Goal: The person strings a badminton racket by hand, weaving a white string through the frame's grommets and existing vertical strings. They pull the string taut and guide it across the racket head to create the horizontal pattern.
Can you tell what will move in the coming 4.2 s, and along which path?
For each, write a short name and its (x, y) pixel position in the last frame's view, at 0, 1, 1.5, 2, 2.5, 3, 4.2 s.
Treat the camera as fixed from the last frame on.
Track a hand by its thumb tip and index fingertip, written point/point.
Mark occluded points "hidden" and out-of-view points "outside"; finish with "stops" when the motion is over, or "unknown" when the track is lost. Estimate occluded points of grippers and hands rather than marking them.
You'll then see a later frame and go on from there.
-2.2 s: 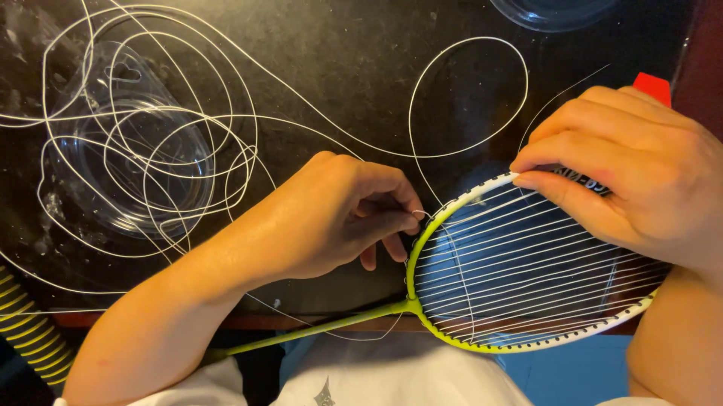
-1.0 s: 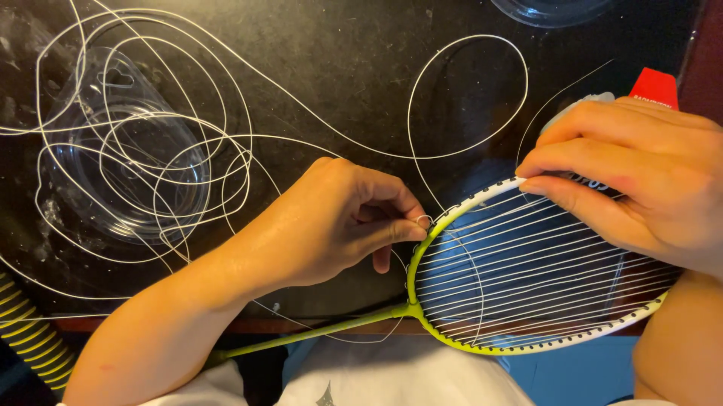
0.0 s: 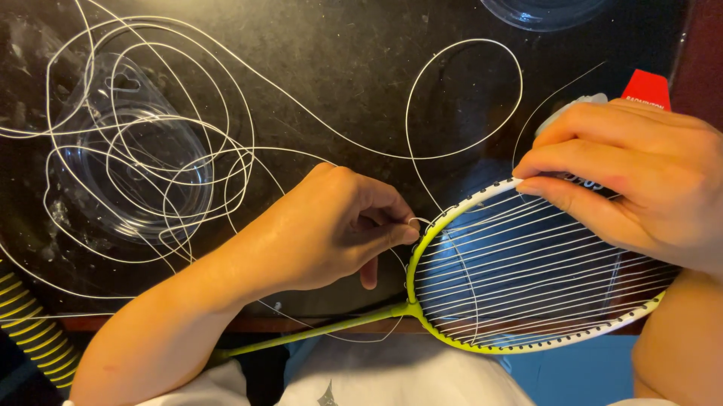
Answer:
left hand: (416, 237)/(413, 237) (413, 246)/(407, 251) (407, 236)/(411, 237) (416, 264)/(407, 252) (424, 287)/(425, 266) (425, 279)/(430, 250) (423, 284)/(438, 263)

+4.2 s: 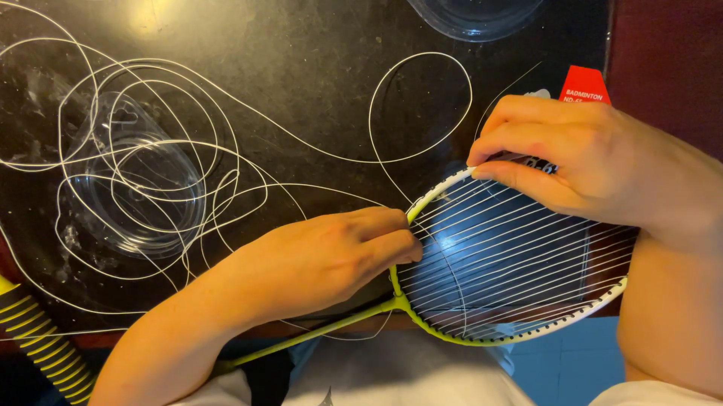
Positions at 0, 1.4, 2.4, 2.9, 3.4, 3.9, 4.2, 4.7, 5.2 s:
left hand: (397, 277)/(410, 257) (395, 292)/(398, 268) (406, 203)/(406, 213) (405, 203)/(398, 214) (406, 204)/(402, 216) (407, 211)/(408, 222) (404, 205)/(408, 219) stops

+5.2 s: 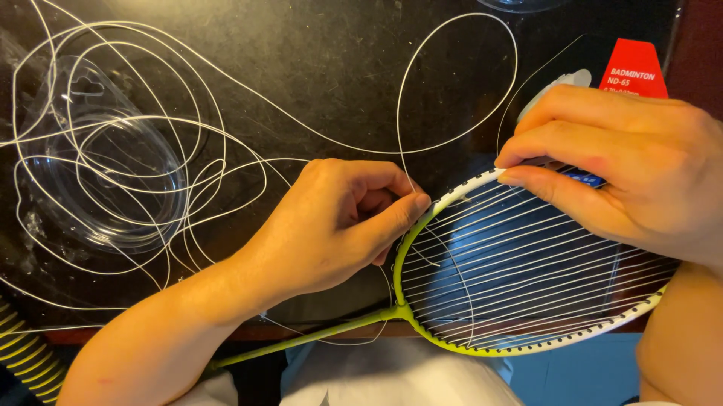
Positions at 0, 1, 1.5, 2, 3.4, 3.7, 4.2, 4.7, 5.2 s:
left hand: (427, 202)/(424, 222) (425, 202)/(424, 220) (426, 198)/(425, 214) (428, 202)/(424, 218) (428, 205)/(428, 218) (427, 211)/(431, 220) (428, 212)/(432, 223) (431, 208)/(425, 234) (430, 222)/(431, 231)

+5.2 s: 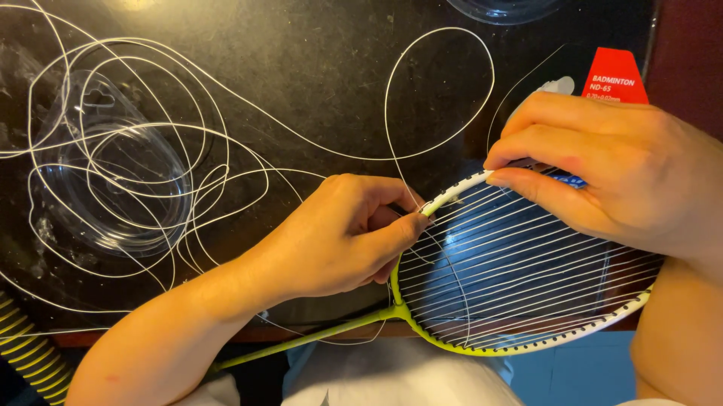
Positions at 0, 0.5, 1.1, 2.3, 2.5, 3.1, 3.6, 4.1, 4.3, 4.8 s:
left hand: (422, 223)/(424, 232) (420, 227)/(426, 228) (419, 198)/(410, 216) (420, 198)/(419, 217) (430, 207)/(430, 228) (426, 203)/(411, 220) (425, 202)/(407, 221) (426, 203)/(421, 222) (423, 204)/(420, 223) (423, 207)/(415, 220)
right hand: (503, 188)/(498, 162) (502, 187)/(499, 159) (502, 185)/(498, 160) (502, 186)/(499, 162) (502, 188)/(498, 162) (499, 186)/(498, 164) (496, 185)/(498, 162) (490, 184)/(495, 158) (480, 213)/(471, 187) (438, 232)/(466, 226)

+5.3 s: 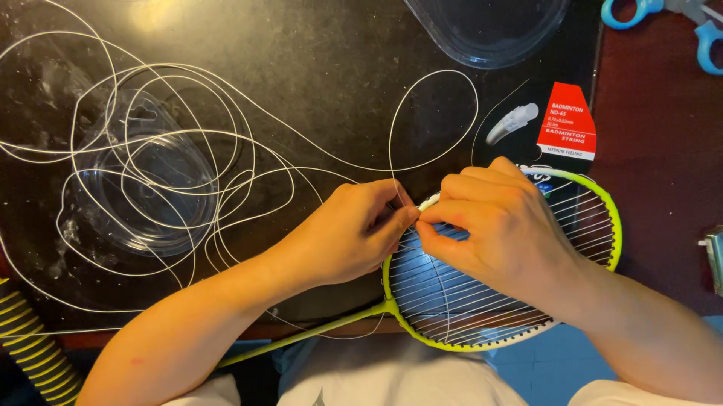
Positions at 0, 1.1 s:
left hand: (415, 215)/(408, 226) (418, 235)/(409, 228)

